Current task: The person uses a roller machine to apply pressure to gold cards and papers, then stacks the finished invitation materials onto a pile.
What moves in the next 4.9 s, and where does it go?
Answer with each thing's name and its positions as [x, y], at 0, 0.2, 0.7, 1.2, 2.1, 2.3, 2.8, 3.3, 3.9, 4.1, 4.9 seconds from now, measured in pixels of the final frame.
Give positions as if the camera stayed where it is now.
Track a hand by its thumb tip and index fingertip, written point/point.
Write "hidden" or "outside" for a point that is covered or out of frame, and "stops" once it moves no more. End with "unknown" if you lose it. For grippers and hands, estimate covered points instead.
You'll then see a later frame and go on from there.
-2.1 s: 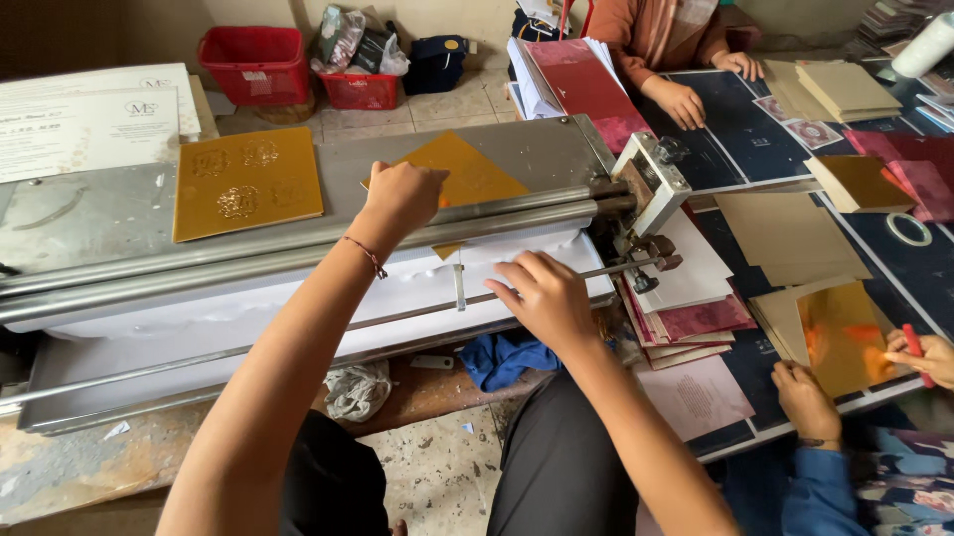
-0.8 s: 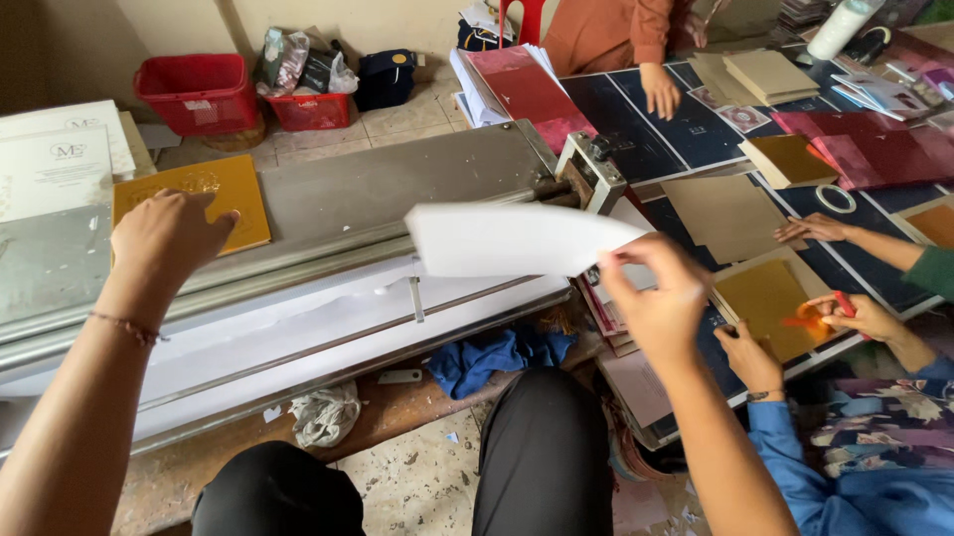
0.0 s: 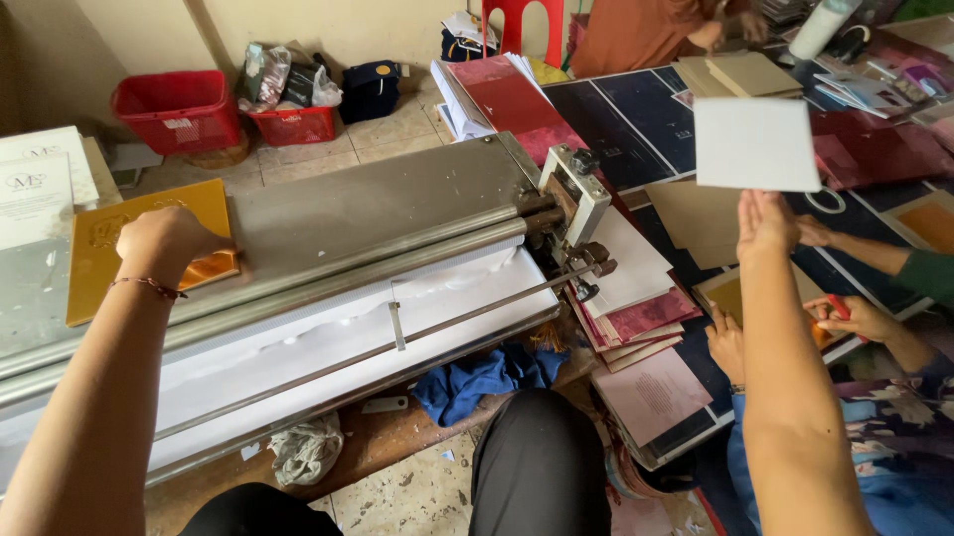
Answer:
gold embossed card with white back: [756, 144] [692, 204] [686, 226] [686, 226] [686, 226] [686, 226] hidden hidden hidden hidden hidden
gold embossed card with white back: [149, 246] [147, 241] [143, 221] [278, 270] [329, 261] [382, 248] [368, 252] [387, 248] [322, 170] [302, 183] [347, 209]
left hand: [244, 249]/[193, 246] [237, 244]/[184, 236] [179, 231]/[164, 226] [288, 330]/[303, 278] [349, 318]/[354, 269] [403, 307]/[404, 255] [382, 302]/[395, 257] [430, 298]/[410, 254] [326, 191]/[316, 195] [346, 186]/[324, 189] [353, 222]/[359, 225]
right hand: [767, 195]/[771, 193] [733, 236]/[729, 231] [583, 329]/[568, 355] [515, 377]/[520, 414] [476, 391]/[499, 403] [477, 392]/[499, 399] [480, 387]/[498, 394] [479, 385]/[498, 394] [479, 381]/[496, 397] [480, 379]/[498, 396] [482, 355]/[488, 357]

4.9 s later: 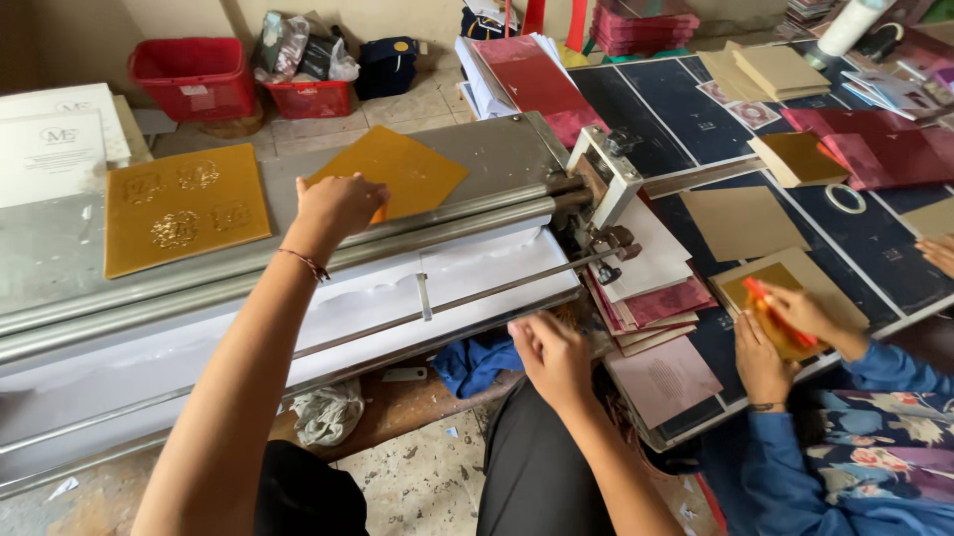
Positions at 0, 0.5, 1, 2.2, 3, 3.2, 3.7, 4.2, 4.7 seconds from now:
gold embossed card with white back: [383, 176] [403, 236] [406, 319] [856, 97] [785, 220] stops
left hand: [385, 191]/[389, 195] [385, 207]/[383, 192] [278, 326]/[274, 290] [255, 433]/[259, 415] [305, 427]/[307, 413] [292, 438]/[294, 421] [234, 455]/[225, 446] [235, 450]/[224, 439] [228, 449]/[218, 438]
right hand: [509, 328]/[514, 330] [456, 266]/[452, 266] [491, 312]/[491, 323] [862, 171]/[870, 171] [598, 351]/[584, 364] [517, 373]/[526, 398] [501, 379]/[521, 404] [511, 375]/[530, 397] [496, 380]/[527, 404]

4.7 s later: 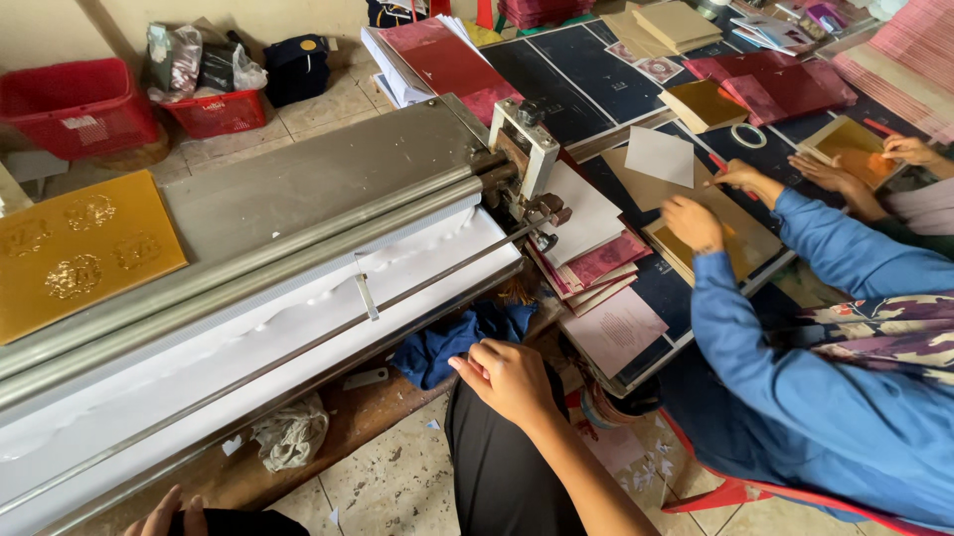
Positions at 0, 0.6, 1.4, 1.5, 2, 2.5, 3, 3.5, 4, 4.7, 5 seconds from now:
stack of gold embossed cards: [82, 253] [82, 253] [82, 253] [82, 253] [82, 253] [85, 249] [88, 237] [19, 123] [64, 194] [77, 186] [85, 177]
left hand: [191, 493]/[177, 484] [186, 507]/[170, 492] [181, 507]/[171, 493] [175, 508]/[166, 491] outside [76, 262]/[5, 246] [79, 250]/[13, 253] [24, 146]/outside [47, 217]/outside [45, 219]/outside [43, 216]/[9, 206]
right hand: [451, 362]/[485, 378] [451, 362]/[481, 374] [441, 369]/[471, 377] [442, 370]/[473, 377] [447, 367]/[476, 374] [448, 364]/[478, 373] [447, 364]/[476, 373] [287, 201]/[282, 152] [172, 186]/[191, 132] [194, 176]/[190, 123] [196, 174]/[190, 146]

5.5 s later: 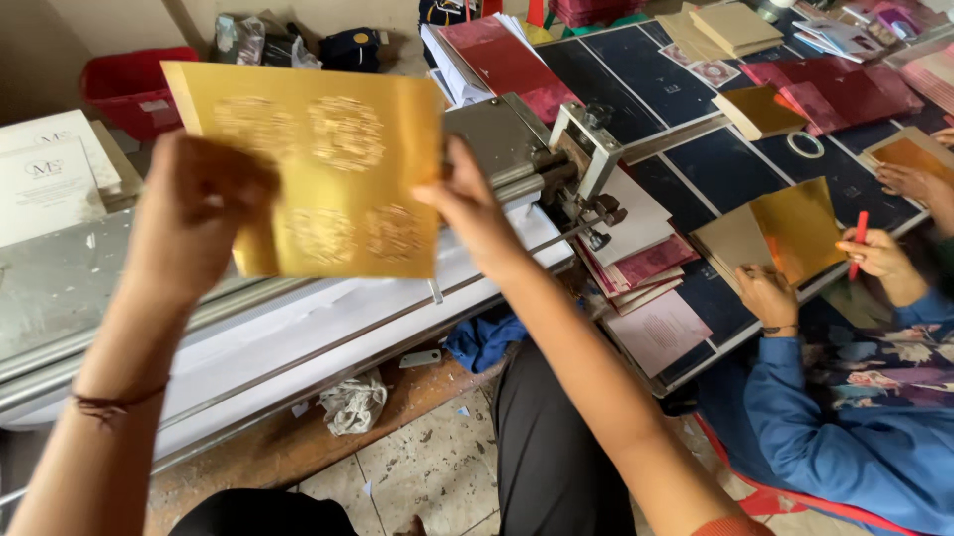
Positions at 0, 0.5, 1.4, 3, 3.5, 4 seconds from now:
stack of gold embossed cards: [316, 171] [693, 160] [634, 222] [603, 225] stops
stack of white printed invitation sheets: [45, 176] [45, 176] [45, 176] [7, 172] outside outside
left hand: [232, 210]/[271, 173] [429, 270]/[395, 199] [60, 225]/outside [73, 184]/[28, 172] [69, 155]/[51, 152] outside
right hand: [414, 192]/[416, 144] [737, 204]/[761, 214] [644, 242]/[640, 261] [675, 266]/[698, 284] unknown

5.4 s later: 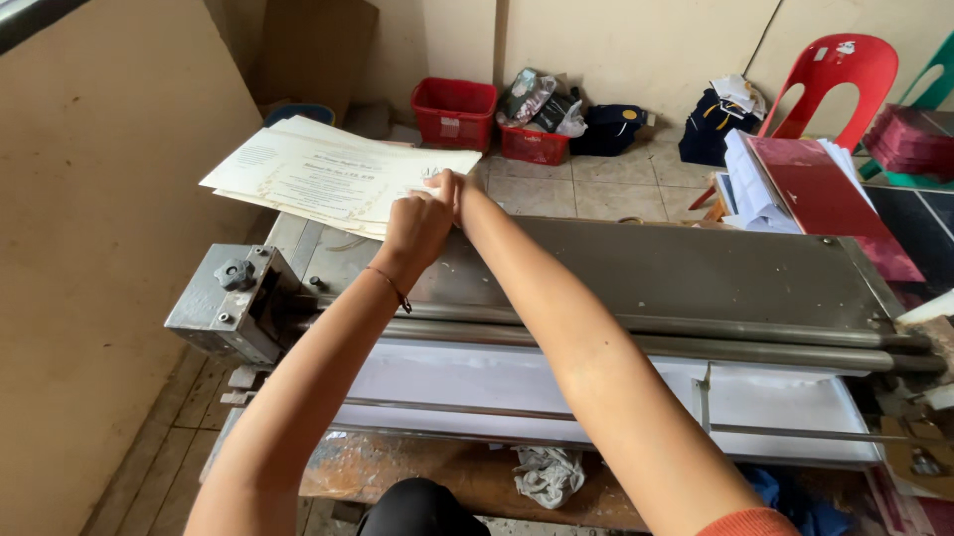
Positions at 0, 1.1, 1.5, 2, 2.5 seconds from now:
stack of white printed invitation sheets: [335, 176] [474, 159] [508, 115] [461, 162] [449, 204]
left hand: [439, 219]/[436, 181] [379, 170]/[340, 147] [371, 139]/[347, 111] [338, 160]/[312, 131] [336, 203]/[313, 153]
right hand: [419, 162]/[439, 166] [566, 149]/[598, 95] [635, 101]/[658, 29] [604, 185]/[620, 154] [593, 233]/[609, 183]

